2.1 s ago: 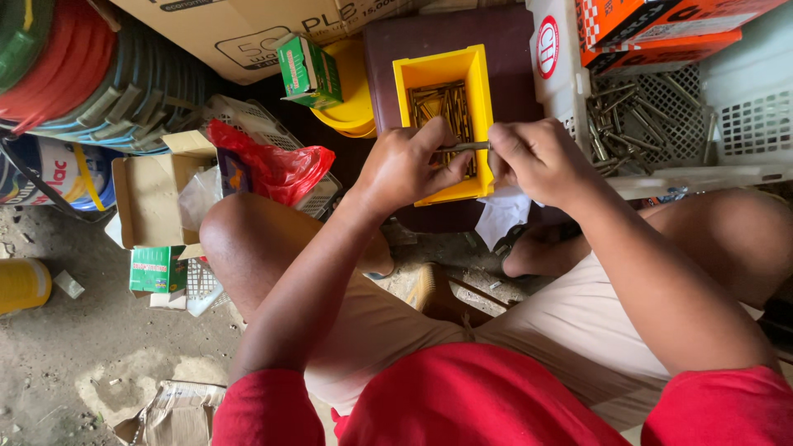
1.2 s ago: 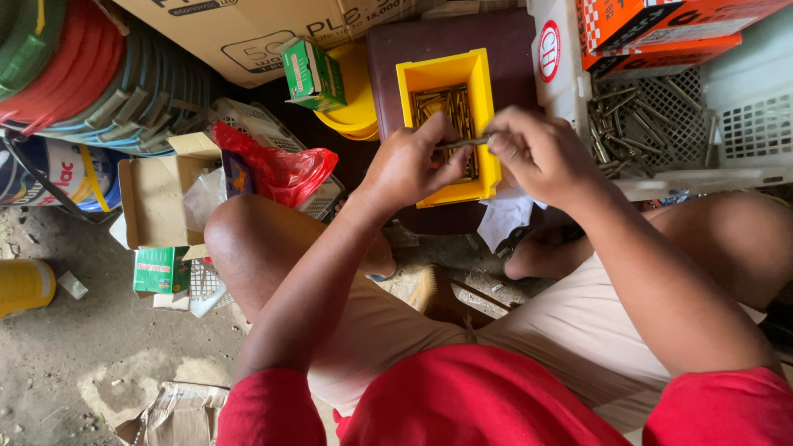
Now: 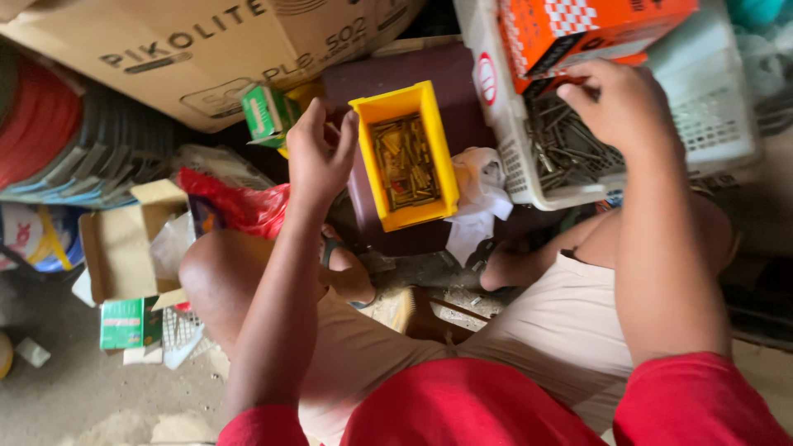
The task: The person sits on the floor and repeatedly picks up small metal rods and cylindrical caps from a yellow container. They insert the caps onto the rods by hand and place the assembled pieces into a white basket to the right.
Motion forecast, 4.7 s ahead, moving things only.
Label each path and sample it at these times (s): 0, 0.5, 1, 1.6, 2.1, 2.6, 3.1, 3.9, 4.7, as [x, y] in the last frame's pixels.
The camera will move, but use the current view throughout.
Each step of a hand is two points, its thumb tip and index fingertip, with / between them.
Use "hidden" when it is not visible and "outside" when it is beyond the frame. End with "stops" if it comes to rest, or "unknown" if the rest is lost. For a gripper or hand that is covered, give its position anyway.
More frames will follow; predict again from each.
left hand: [352, 113]/[344, 126] [300, 99]/[309, 111] [300, 96]/[311, 108] [292, 97]/[298, 110] [294, 98]/[299, 113] [292, 99]/[292, 121] [311, 109]/[311, 125] [349, 127]/[354, 123] [349, 119]/[355, 115]
right hand: [566, 89]/[568, 75] [521, 111]/[522, 99] [447, 126]/[439, 116] [406, 143]/[407, 140] [415, 137]/[415, 131] [418, 169]/[423, 174] [385, 139]/[394, 149] [391, 124]/[386, 118] [410, 181]/[415, 190]

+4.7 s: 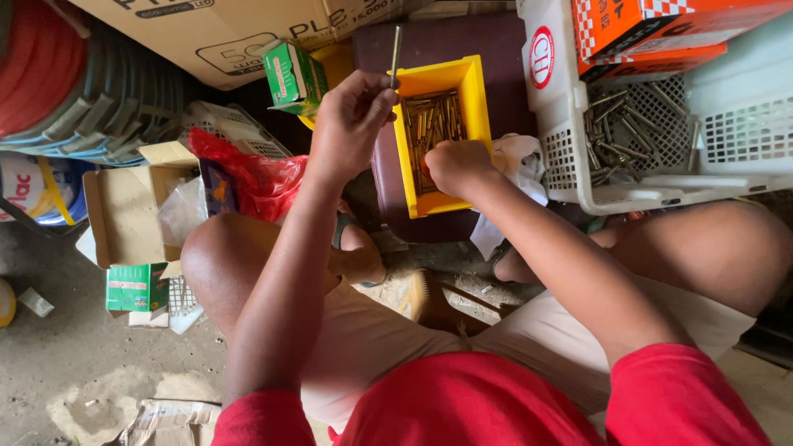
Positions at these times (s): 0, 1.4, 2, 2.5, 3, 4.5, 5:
silver metal rod: [395, 58] [435, 106] [461, 137] [460, 152] [461, 129] [401, 73] [439, 105]
left hand: [392, 93]/[398, 89] [425, 139]/[433, 138] [442, 164]/[451, 161] [441, 154]/[460, 148] [436, 160]/[455, 133] [397, 114]/[400, 110] [424, 140]/[436, 127]
right hand: [440, 165]/[444, 174] [482, 108]/[474, 94] [491, 109]/[485, 103] [477, 108]/[459, 102] [454, 161]/[458, 87] [441, 156]/[445, 161] [495, 139]/[486, 106]

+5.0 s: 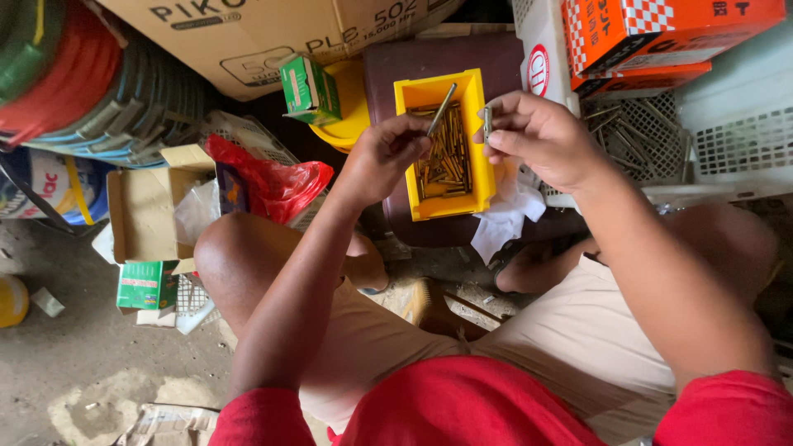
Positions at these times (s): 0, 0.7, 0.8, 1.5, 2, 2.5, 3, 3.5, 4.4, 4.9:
silver metal rod: [441, 110] [492, 129] [492, 127] [485, 140] [415, 69] [399, 68] [419, 91] [479, 136] [471, 139] [422, 101]
cylindrical metal cap: [487, 124] [528, 88] [524, 94] [496, 127] hidden hidden hidden hidden hidden hidden
cylindrical metal cap: hidden hidden hidden hidden hidden hidden hidden [517, 101] [483, 124] hidden
left hand: [426, 142]/[437, 130] [471, 158]/[480, 150] [471, 158]/[481, 148] [476, 156]/[483, 150] [412, 103]/[419, 87] [395, 98]/[404, 91] [409, 119]/[418, 117] [456, 161]/[470, 158] [458, 158]/[472, 152] [417, 124]/[423, 117]
right hand: [492, 140]/[484, 111] [526, 98]/[530, 76] [523, 100]/[529, 80] [501, 111]/[482, 109] [460, 149]/[458, 143] [444, 170]/[452, 184] [460, 143]/[458, 142] [516, 105]/[522, 88] [500, 110]/[491, 110] [468, 128]/[463, 120]

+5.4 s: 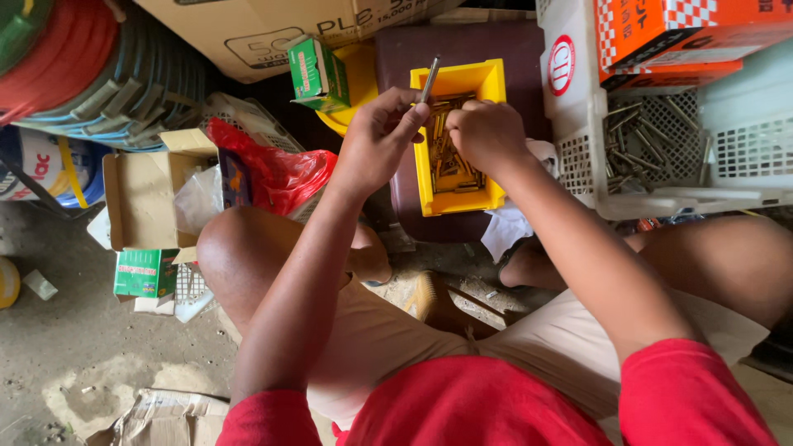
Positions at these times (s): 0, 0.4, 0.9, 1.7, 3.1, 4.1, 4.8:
silver metal rod: [429, 82] [427, 82] [429, 85] [453, 124] [429, 85] [433, 94] [469, 149]
left hand: [425, 108]/[431, 100] [422, 107]/[429, 101] [423, 109]/[430, 102] [446, 137]/[449, 140] [420, 109]/[424, 103] [425, 117]/[426, 110] [453, 156]/[463, 143]
right hand: [455, 126]/[456, 134] [455, 148]/[450, 156] [458, 149]/[460, 156] [478, 106]/[475, 97] [448, 142]/[447, 142] [448, 155]/[446, 168] [503, 150]/[503, 138]

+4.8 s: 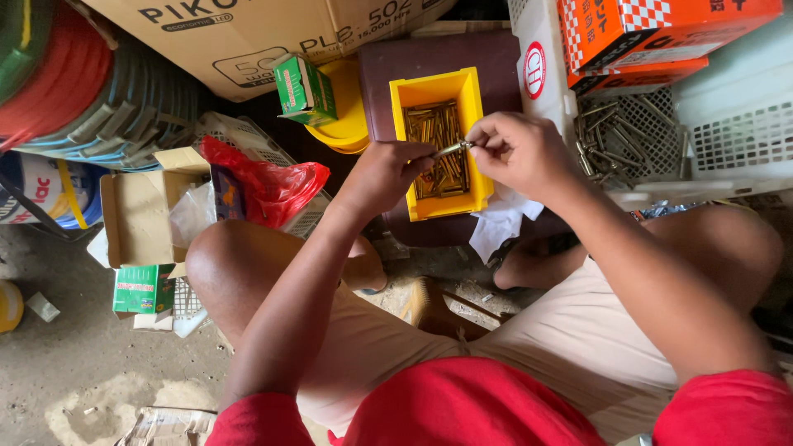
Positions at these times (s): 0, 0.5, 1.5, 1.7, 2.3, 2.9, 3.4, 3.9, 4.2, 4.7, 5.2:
silver metal rod: [444, 152] [452, 153] [455, 157] [455, 159] [456, 163] [456, 157] [459, 156] [458, 149] [463, 145] [462, 123] [466, 126]
cylindrical metal cap: [457, 147] [463, 150] [466, 155] [466, 156] [466, 161] [468, 154] [471, 156] [470, 148] [476, 142] [481, 122] [486, 123]
left hand: [429, 159]/[438, 147] [439, 162]/[447, 154] [438, 163]/[449, 157] [439, 165]/[450, 159] [440, 171]/[452, 165] [440, 164]/[451, 158] [441, 162]/[450, 155] [437, 154]/[445, 145] [441, 154]/[445, 135] [420, 124]/[427, 110] [425, 123]/[434, 125]
right hand: [476, 151]/[475, 140] [483, 149]/[480, 138] [486, 154]/[485, 142] [486, 157]/[485, 145] [486, 157]/[483, 147] [488, 156]/[489, 144] [488, 146]/[492, 154] [496, 130]/[492, 132] [494, 146]/[494, 129] [509, 127]/[510, 113] [508, 129]/[511, 114]

